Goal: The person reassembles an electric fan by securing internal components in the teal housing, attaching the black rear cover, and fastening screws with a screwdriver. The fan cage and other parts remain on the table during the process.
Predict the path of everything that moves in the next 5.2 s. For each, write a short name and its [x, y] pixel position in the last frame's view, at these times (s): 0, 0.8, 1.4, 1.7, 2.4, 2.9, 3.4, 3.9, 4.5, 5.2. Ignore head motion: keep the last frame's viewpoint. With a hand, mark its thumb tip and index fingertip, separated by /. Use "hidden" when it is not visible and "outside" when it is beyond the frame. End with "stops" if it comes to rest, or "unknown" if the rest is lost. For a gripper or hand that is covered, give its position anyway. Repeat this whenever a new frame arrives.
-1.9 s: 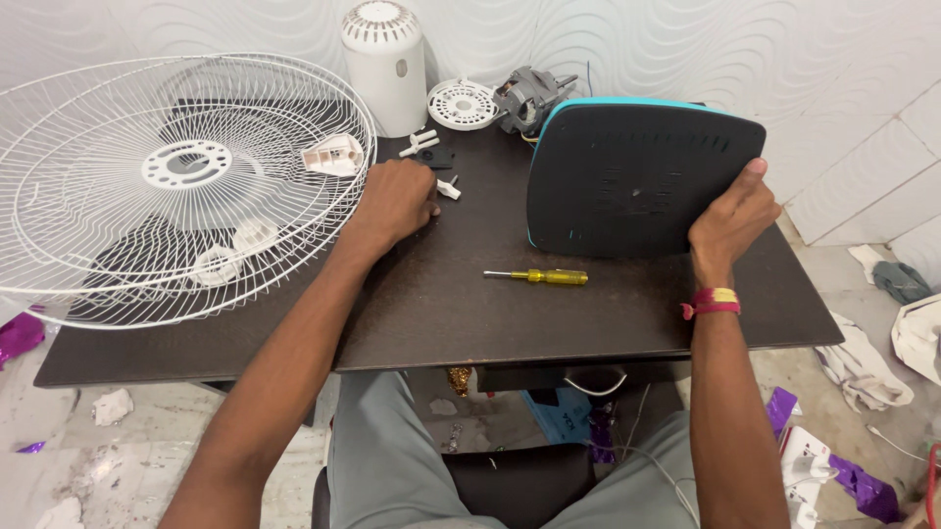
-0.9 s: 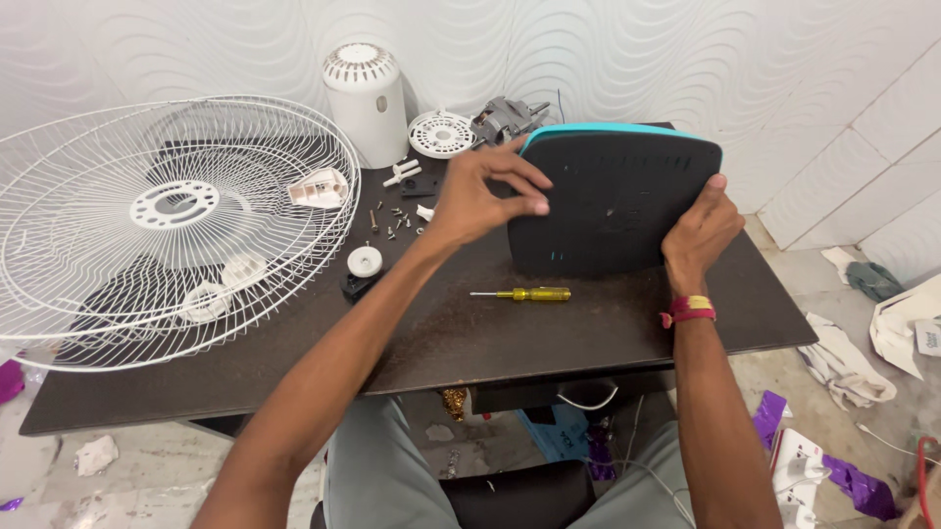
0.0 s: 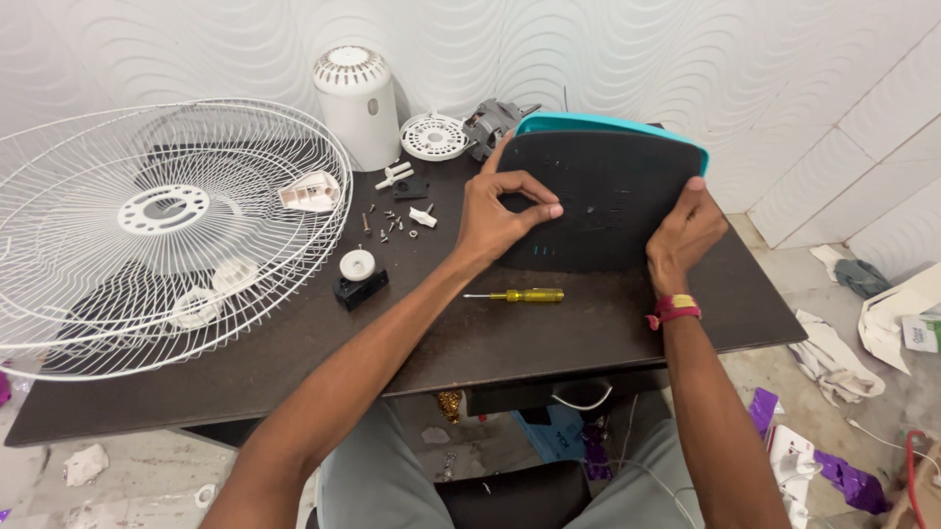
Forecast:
small silver screw: hidden hidden hidden hidden hidden hidden [551, 177] [556, 172] [544, 148] [541, 148]
left hand: [557, 208]/[552, 200] [545, 183]/[538, 175] [552, 182]/[544, 174] [549, 181]/[542, 173] [554, 181]/[547, 172] [546, 184]/[542, 171] [531, 187]/[543, 174] [536, 189]/[505, 117] [543, 195]/[526, 129] [533, 197]/[526, 131]
right hand: [699, 175]/[683, 211] [661, 170]/[673, 177] [669, 174]/[672, 181] [667, 174]/[672, 181] [614, 191]/[636, 181] [550, 174]/[552, 166] [554, 180]/[557, 164] [562, 174]/[573, 163] [546, 148]/[560, 136] [539, 140]/[552, 162]

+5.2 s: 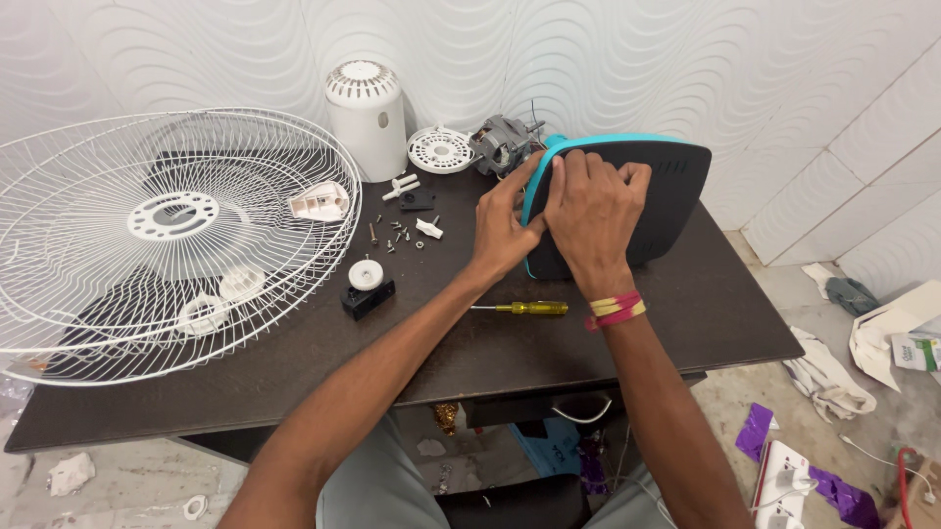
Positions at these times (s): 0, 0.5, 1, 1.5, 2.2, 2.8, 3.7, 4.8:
yellow screwdriver: [523, 307] [523, 307] [521, 305] [574, 258] [651, 209] [641, 207] [628, 210] [595, 205]
right hand: [556, 157]/[569, 179] [549, 224]/[557, 229] [533, 317]/[531, 299] [586, 256]/[583, 241] [654, 222]/[648, 210] [632, 206]/[642, 198] [629, 208]/[686, 194] [591, 202]/[623, 198]

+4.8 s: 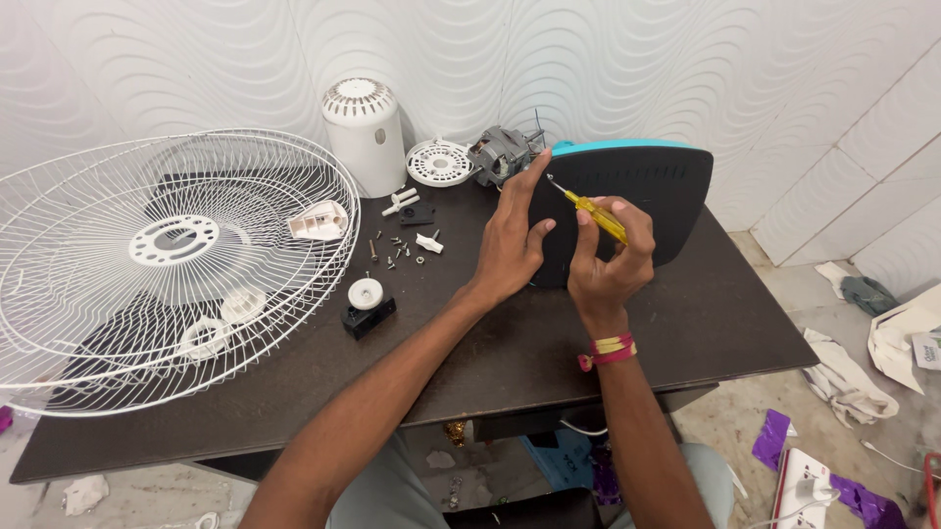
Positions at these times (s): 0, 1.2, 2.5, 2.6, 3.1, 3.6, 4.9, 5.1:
teal fan base with black cover: [617, 212] [615, 215] [594, 217] [602, 223] [587, 243] stops
yellow screwdriver: [591, 210] [634, 238] [652, 238] [651, 238] [643, 246] [637, 259] [549, 260] [541, 263]
small silver screw: [550, 176] [550, 176] [550, 176] [550, 176] [550, 176] [550, 176] [508, 216] [507, 213]
left hand: [550, 222]/[544, 152] [559, 229]/[562, 177] [537, 191]/[528, 181] [541, 199]/[534, 193] [503, 214]/[502, 208] [509, 215]/[497, 192] [501, 212]/[507, 204] [500, 211]/[508, 202]
right hand: [585, 208]/[617, 204] [634, 235]/[677, 238] [656, 232]/[696, 232] [656, 233]/[697, 233] [646, 243]/[688, 241] [636, 251]/[681, 253] [526, 245]/[575, 252] [550, 293]/[565, 259]

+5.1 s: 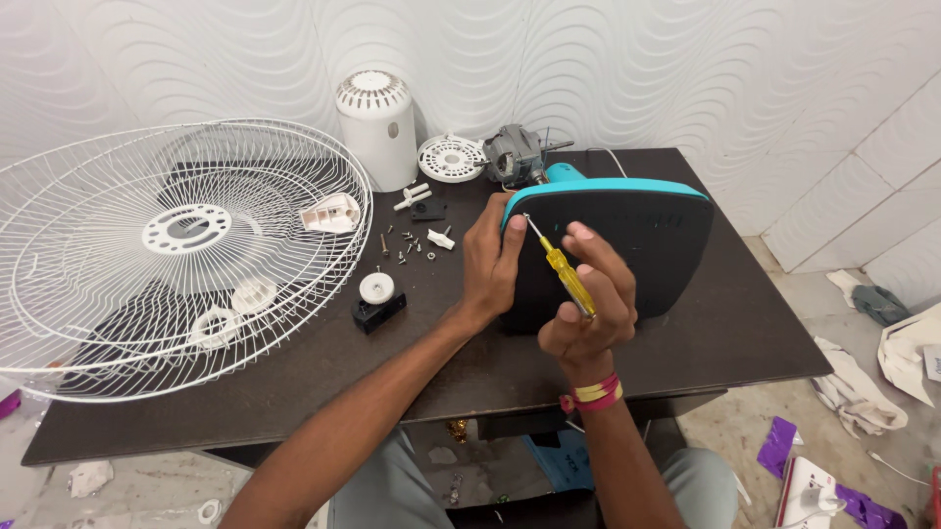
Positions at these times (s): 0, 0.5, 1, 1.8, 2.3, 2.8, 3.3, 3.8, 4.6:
yellow screwdriver: [562, 267] [575, 249] [570, 253] [543, 258] [542, 252] [529, 250] [535, 255] [541, 260] [522, 238]
left hand: [518, 213]/[526, 204] [516, 211]/[526, 202] [513, 212]/[522, 203] [513, 209]/[523, 200] [544, 228]/[526, 170] [533, 223]/[538, 177] [523, 216]/[538, 185] stops
right hand: [570, 298]/[586, 265] [586, 276]/[615, 236] [566, 261]/[593, 239] [553, 279]/[560, 252] [542, 288]/[549, 256] [511, 281]/[505, 275] [541, 298]/[537, 263] [519, 282]/[557, 272] [504, 274]/[523, 253]

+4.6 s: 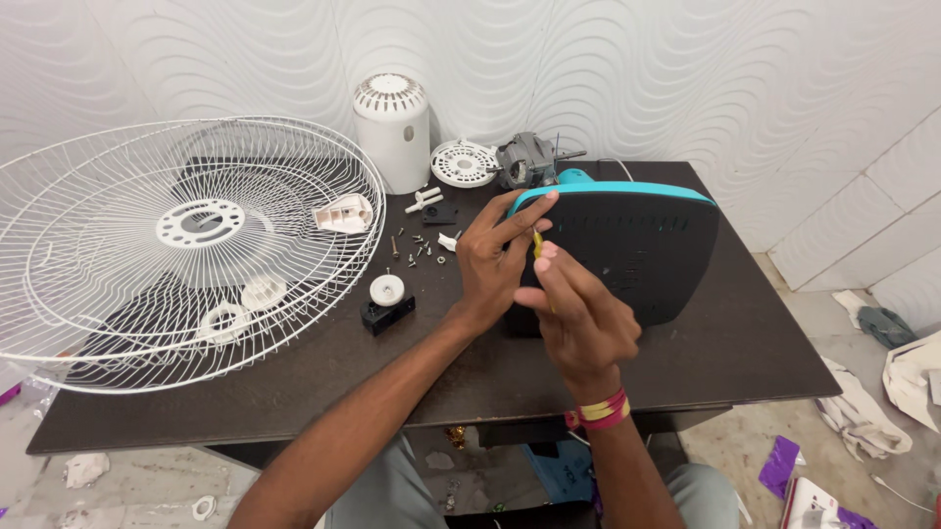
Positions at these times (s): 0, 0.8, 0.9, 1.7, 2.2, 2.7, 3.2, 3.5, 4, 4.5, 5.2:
yellow screwdriver: [540, 247] [537, 232] [546, 241] [554, 250] [554, 256] [558, 253] [549, 241] [563, 268] [588, 260] [571, 262] [598, 260]
left hand: [537, 220]/[553, 190] [530, 217]/[545, 184] [534, 218]/[549, 184] [531, 218]/[550, 184] [544, 226]/[535, 177] [553, 225]/[534, 180] [556, 230]/[537, 195] [554, 229]/[542, 192] [562, 235]/[547, 199] [561, 235]/[546, 200] [569, 241]/[551, 201]
right hand: [520, 282]/[540, 262] [521, 256]/[545, 241] [529, 256]/[553, 233] [563, 261]/[568, 229] [555, 260]/[570, 253] [557, 247]/[572, 243] [550, 256]/[560, 253] [536, 261]/[562, 251] [567, 251]/[618, 244] [566, 259]/[572, 246] [604, 255]/[624, 250]

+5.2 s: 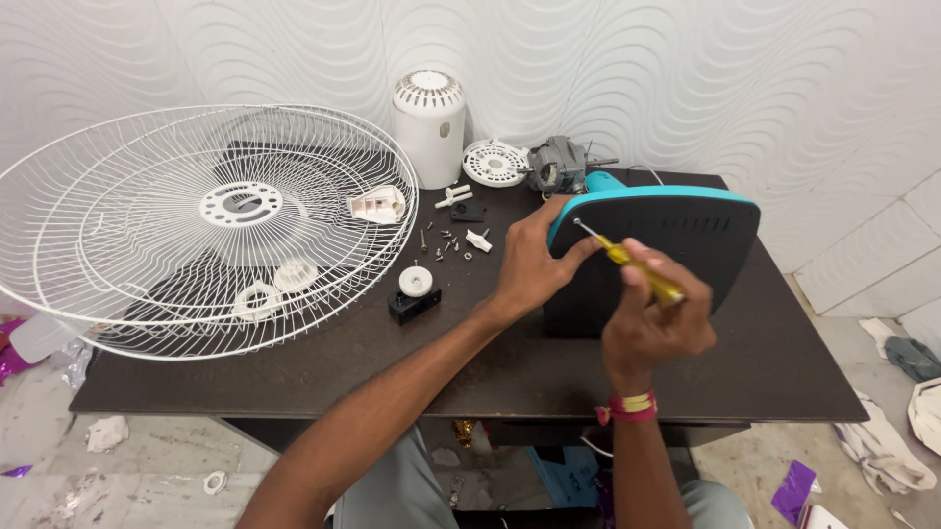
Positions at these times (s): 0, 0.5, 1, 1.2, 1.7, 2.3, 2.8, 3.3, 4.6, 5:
teal fan base with black cover: [651, 260] [650, 256] [640, 242] stops
yellow screwdriver: [631, 263] [674, 289] [633, 291] [632, 296] [661, 285] [616, 308] [623, 304] [750, 286] [772, 224] [782, 216]
small silver screw: [576, 220] [601, 196] stops
small silver screw: hidden hidden hidden hidden hidden [570, 289] [588, 280] [730, 244] hidden hidden
left hand: [600, 243]/[584, 203] [593, 253]/[582, 196] [476, 193]/[467, 195] [475, 243]/[463, 223] [479, 238]/[471, 222] [568, 284]/[570, 281] [581, 270]/[581, 268] [573, 230]/[551, 169] [571, 235]/[565, 186] [569, 231]/[557, 185]
right hand: [638, 258]/[658, 254] [728, 271]/[704, 260] [655, 253]/[643, 256] [652, 253]/[640, 261] [657, 263]/[645, 266] [569, 295]/[589, 276] [590, 281]/[598, 275] [724, 244]/[740, 246] [734, 209]/[730, 196] [737, 206]/[736, 197]

